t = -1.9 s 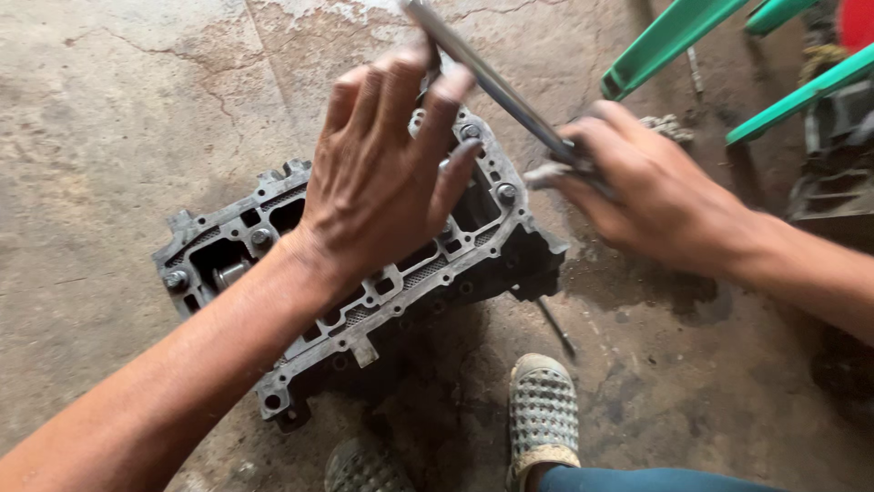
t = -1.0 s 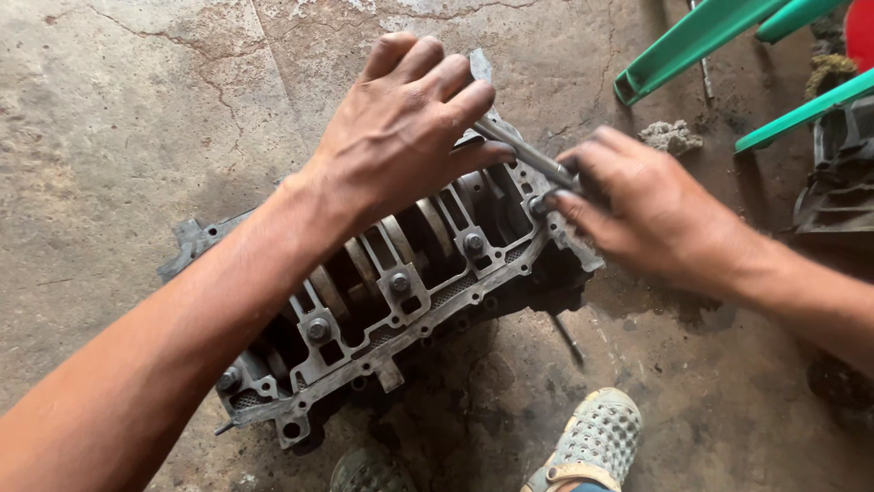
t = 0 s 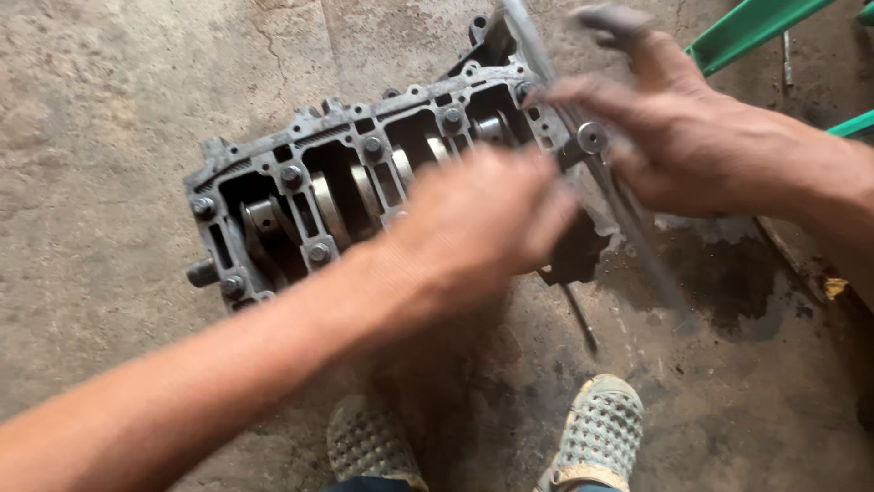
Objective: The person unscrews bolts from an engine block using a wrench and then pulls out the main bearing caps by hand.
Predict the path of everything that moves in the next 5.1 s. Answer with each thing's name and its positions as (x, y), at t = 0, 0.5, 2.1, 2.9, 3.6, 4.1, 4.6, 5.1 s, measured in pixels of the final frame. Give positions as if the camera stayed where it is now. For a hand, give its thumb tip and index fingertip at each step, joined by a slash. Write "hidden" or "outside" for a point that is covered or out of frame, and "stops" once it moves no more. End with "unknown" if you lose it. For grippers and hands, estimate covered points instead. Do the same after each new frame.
steel sliding T-handle socket wrench: (591, 139) (587, 139) (538, 63) (722, 137) (606, 195) (591, 307) stops
left hand: (555, 197)/(534, 210) (526, 190)/(506, 212) (478, 36)/(458, 28) (524, 83)/(547, 66) (529, 95)/(524, 75) (557, 111)/(535, 80) (544, 118)/(545, 68) (544, 124)/(547, 101)
right hand: (615, 145)/(551, 117) (652, 87)/(663, 31) (546, 90)/(538, 67) (696, 115)/(675, 115) (603, 146)/(613, 149) (571, 195)/(563, 160) (577, 177)/(596, 163) (569, 190)/(580, 182)

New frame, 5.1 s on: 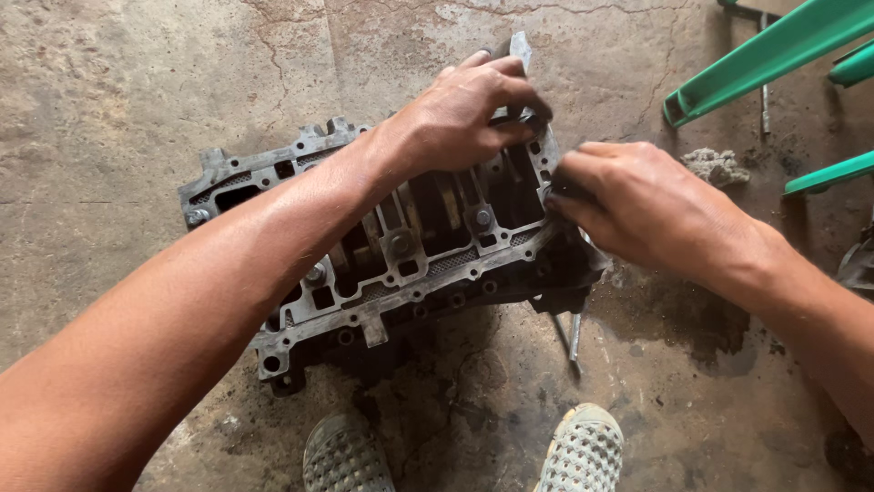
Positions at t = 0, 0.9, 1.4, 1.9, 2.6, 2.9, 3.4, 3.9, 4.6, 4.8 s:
left hand: (535, 140)/(539, 117) (533, 136)/(543, 119) (532, 132)/(517, 112) (526, 134)/(521, 94) (528, 130)/(520, 110) (529, 138)/(526, 114) (528, 135)/(518, 102) (538, 149)/(556, 84) (526, 135)/(519, 109) (533, 135)/(548, 121)
right hand: (558, 207)/(568, 199) (566, 200)/(539, 188) (557, 213)/(546, 170) (554, 196)/(568, 185) (569, 204)/(595, 192) (557, 208)/(562, 169) (556, 213)/(553, 189) (549, 219)/(525, 157) (573, 214)/(557, 182) (578, 208)/(576, 190)

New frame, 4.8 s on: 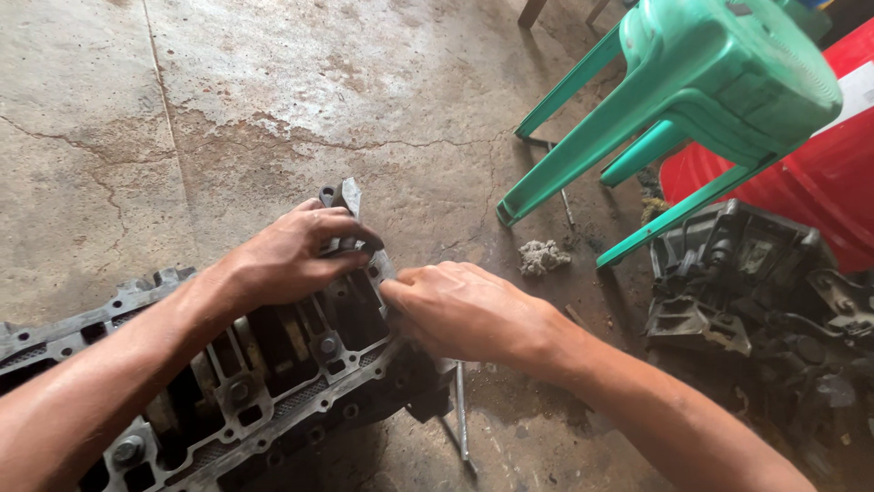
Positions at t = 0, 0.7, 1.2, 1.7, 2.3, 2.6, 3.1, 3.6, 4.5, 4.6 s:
dark hex bearing cap bolt: (368, 251) (366, 253) (365, 255) (353, 253) (365, 252) (364, 254) (364, 257) (365, 256) (347, 248) (350, 258)
left hand: (372, 267)/(384, 252) (375, 277)/(390, 252) (360, 268)/(346, 246) (368, 278)/(378, 224) (358, 271)/(347, 245) (366, 271)/(354, 250) (368, 279)/(370, 231) (338, 250)/(332, 218) (275, 273)/(245, 276) (271, 263)/(243, 286)
right hand: (418, 325)/(414, 308) (416, 325)/(420, 310) (420, 332)/(397, 320) (413, 325)/(428, 309) (415, 334)/(433, 300) (402, 331)/(403, 287) (412, 332)/(404, 318) (365, 268)/(395, 257) (362, 244)/(339, 238) (342, 235)/(310, 218)

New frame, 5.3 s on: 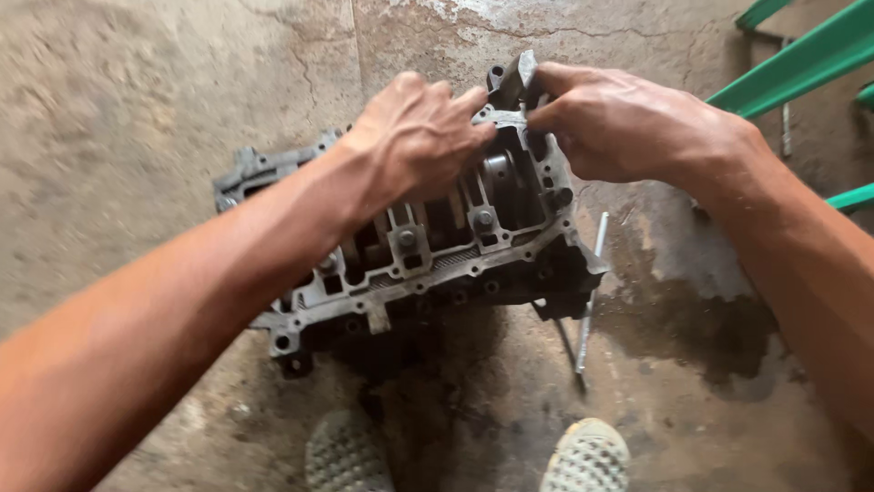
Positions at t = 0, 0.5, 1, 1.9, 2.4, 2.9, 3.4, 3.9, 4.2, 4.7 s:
left hand: (474, 145)/(459, 129) (464, 148)/(436, 135) (475, 153)/(424, 152) (477, 119)/(432, 131) (485, 150)/(426, 136) (486, 147)/(427, 135) (485, 136)/(431, 120) (492, 138)/(441, 111) (491, 149)/(450, 109) (466, 135)/(440, 114)
right hand: (560, 135)/(514, 129) (536, 132)/(550, 96) (581, 126)/(524, 128) (511, 231)/(526, 208) (505, 222)/(526, 206) (514, 228)/(525, 211) (502, 216)/(470, 191) (510, 219)/(478, 198) (511, 220)/(530, 205) (497, 235)/(499, 202)

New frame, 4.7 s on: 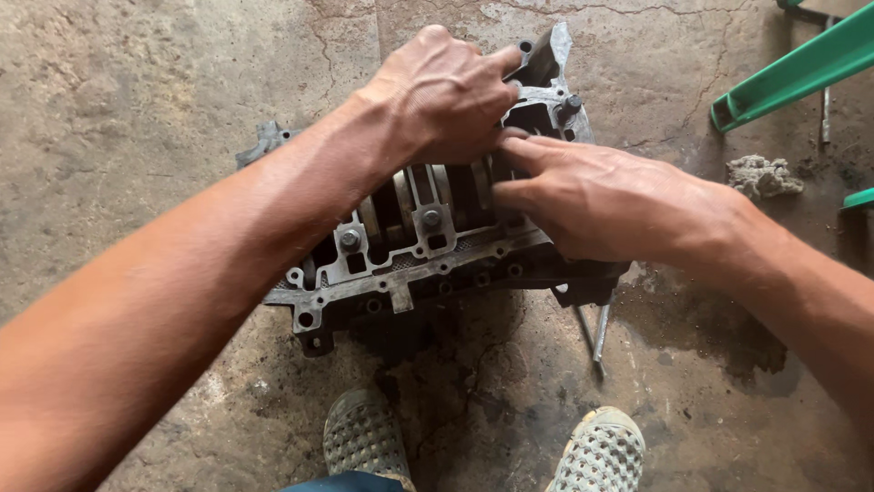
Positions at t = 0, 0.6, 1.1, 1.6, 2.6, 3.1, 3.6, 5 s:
left hand: (487, 120)/(461, 98) (507, 128)/(498, 110) (496, 110)/(461, 100) (490, 122)/(480, 92) (512, 130)/(467, 105) (506, 133)/(514, 103) (511, 128)/(509, 105) (508, 96)/(495, 94)
right hand: (516, 221)/(518, 189) (526, 209)/(551, 188) (542, 219)/(516, 195) (522, 226)/(485, 165) (521, 222)/(475, 203) (527, 207)/(502, 154) (550, 209)/(552, 194) (507, 213)/(503, 176)

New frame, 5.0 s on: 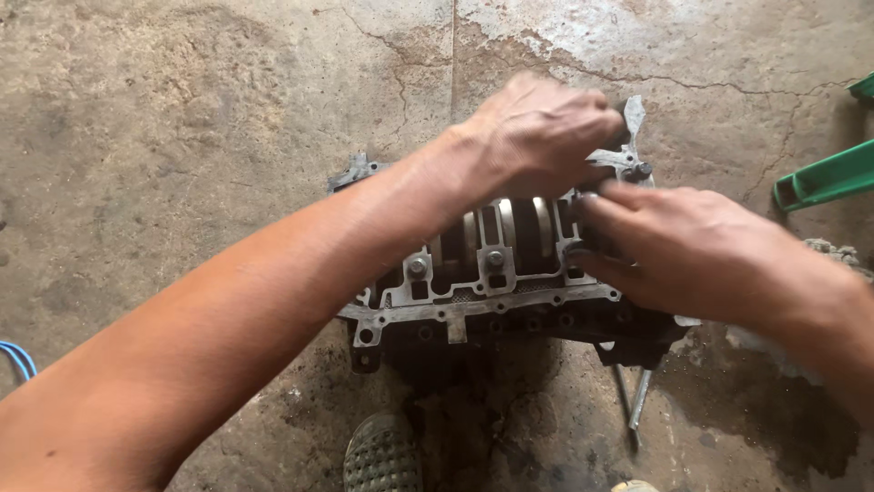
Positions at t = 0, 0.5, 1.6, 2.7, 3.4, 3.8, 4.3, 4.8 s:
dark hex bearing cap bolt: (494, 258) (494, 258) (502, 252) (501, 252) (505, 243) (509, 251) (504, 257) (500, 251)
left hand: (589, 152)/(575, 148) (603, 149)/(588, 137) (499, 181)/(488, 161) (513, 192)/(461, 168) (514, 180)/(473, 162) (500, 183)/(469, 173) (512, 184)/(494, 149) (498, 183)/(491, 153)
right hand: (580, 261)/(577, 225) (640, 239)/(601, 223) (518, 261)/(545, 241) (525, 269)/(497, 253) (522, 267)/(509, 242) (527, 260)/(507, 241) (512, 273)/(502, 234) (531, 262)/(529, 244)

